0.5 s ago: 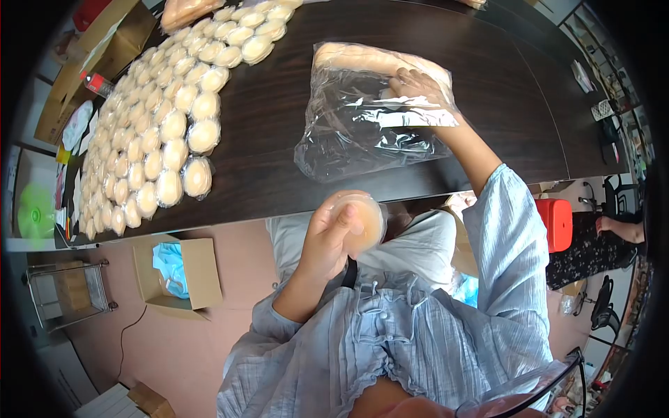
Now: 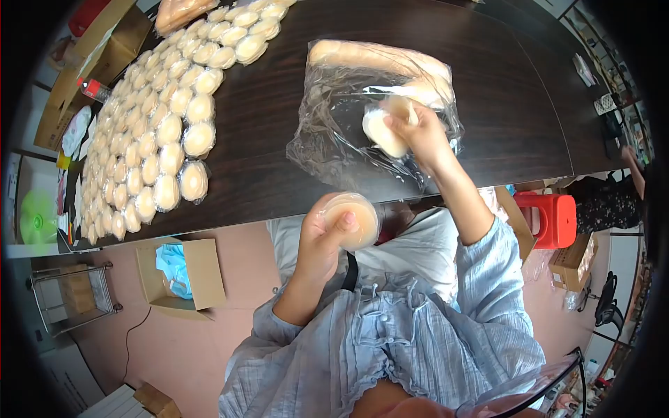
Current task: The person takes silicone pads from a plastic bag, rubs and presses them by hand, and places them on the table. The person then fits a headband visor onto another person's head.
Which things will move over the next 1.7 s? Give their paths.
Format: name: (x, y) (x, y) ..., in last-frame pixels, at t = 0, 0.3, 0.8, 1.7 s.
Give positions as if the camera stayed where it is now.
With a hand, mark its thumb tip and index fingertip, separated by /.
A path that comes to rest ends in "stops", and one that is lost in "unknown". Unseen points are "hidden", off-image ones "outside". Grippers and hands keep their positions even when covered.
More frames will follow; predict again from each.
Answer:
round beige silicone pad: (350, 220) (381, 217) (361, 206) (364, 219)
small stack of beige silicone pads: (400, 111) (405, 155) (413, 181) (412, 191)
round beige silicone pad: (382, 132) (378, 170) (365, 179) (360, 197)
left hand: (354, 218)/(351, 193) (374, 212)/(368, 187) (362, 202)/(360, 184) (362, 221)/(360, 203)
right hand: (390, 127)/(384, 112) (388, 158)/(388, 140) (389, 189)/(388, 171) (385, 205)/(386, 186)

